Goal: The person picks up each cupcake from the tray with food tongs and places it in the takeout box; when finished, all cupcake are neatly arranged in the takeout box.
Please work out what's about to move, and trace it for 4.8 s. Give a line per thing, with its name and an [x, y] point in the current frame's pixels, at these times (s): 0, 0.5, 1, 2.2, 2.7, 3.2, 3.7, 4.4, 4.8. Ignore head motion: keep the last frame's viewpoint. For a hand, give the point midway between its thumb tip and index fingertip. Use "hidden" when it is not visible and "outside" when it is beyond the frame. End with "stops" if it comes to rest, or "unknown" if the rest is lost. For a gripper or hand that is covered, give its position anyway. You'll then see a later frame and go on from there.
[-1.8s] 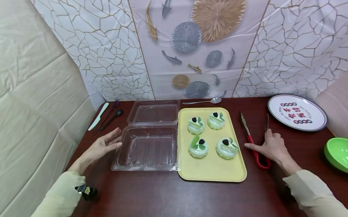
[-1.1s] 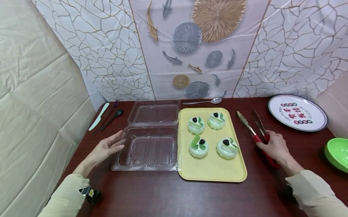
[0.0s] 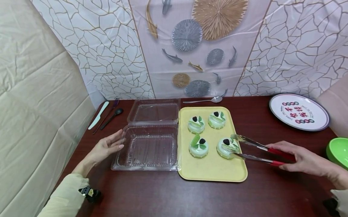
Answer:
red-handled metal tongs: [266, 154] [262, 155] [264, 151] [166, 148] [160, 151] [159, 151] [162, 149] [229, 145] [233, 149]
green cupcake with blackberry: [227, 148] [227, 148] [228, 142] [136, 151] [131, 156] [133, 157] stops
right hand: [273, 156] [268, 156] [268, 153] [177, 145] [168, 148] [167, 150] [172, 147] [235, 146] [241, 151]

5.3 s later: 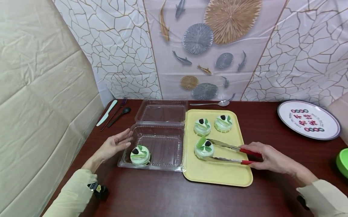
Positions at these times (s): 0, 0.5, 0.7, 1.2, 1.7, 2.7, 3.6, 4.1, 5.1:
red-handled metal tongs: [238, 155] [238, 156] [238, 156] [228, 144] [184, 137] [176, 139] [177, 140] [185, 138] [258, 137]
green cupcake with upright slice: [204, 149] [204, 150] [205, 150] [195, 133] [151, 133] [148, 137] [150, 139] stops
right hand: [244, 156] [244, 157] [245, 158] [237, 146] [193, 137] [185, 139] [185, 140] [195, 137] [266, 140]

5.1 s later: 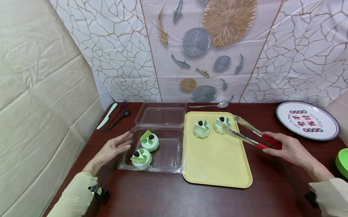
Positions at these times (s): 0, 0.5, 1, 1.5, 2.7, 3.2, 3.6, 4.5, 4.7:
red-handled metal tongs: [257, 138] [252, 138] [251, 137] [253, 137] [193, 147] [188, 147] [188, 148] [189, 147] [192, 146]
green cupcake with blackberry: [222, 125] [222, 125] [222, 125] [225, 125] [162, 151] [159, 157] stops
right hand: [265, 141] [259, 140] [257, 139] [261, 140] [202, 145] [197, 146] [196, 145] [198, 144] [201, 143]

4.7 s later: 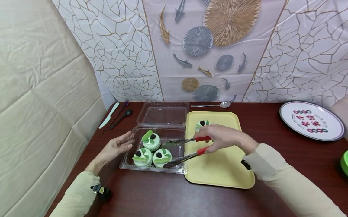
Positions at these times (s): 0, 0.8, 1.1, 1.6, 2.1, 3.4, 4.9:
red-handled metal tongs: [194, 146] [239, 136] [236, 137] [233, 137] [234, 138] [201, 138] [196, 139]
green cupcake with blackberry: [203, 125] [203, 125] [203, 125] [204, 128] [204, 129] [170, 138] [169, 139]
right hand: [203, 143] [247, 139] [243, 139] [240, 139] [241, 139] [210, 137] [206, 139]

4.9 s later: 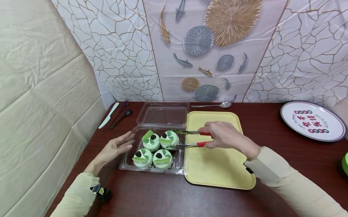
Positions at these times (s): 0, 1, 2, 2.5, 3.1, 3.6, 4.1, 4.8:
red-handled metal tongs: [197, 139] [194, 140] [201, 140] [201, 141] [205, 144] [205, 142] [200, 140] [197, 139]
right hand: [207, 139] [202, 139] [209, 139] [209, 141] [214, 144] [213, 142] [209, 140] [205, 139]

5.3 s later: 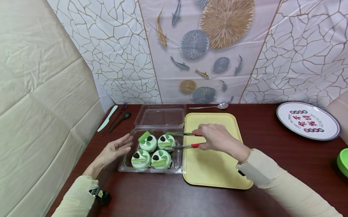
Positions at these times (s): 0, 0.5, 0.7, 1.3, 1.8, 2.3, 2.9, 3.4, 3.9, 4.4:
red-handled metal tongs: [192, 140] [193, 140] [194, 140] [192, 142] [194, 141] [192, 142] [193, 143] [201, 136] [262, 137] [267, 143]
right hand: [202, 141] [201, 141] [203, 141] [201, 143] [203, 142] [201, 143] [201, 145] [210, 138] [264, 138] [271, 144]

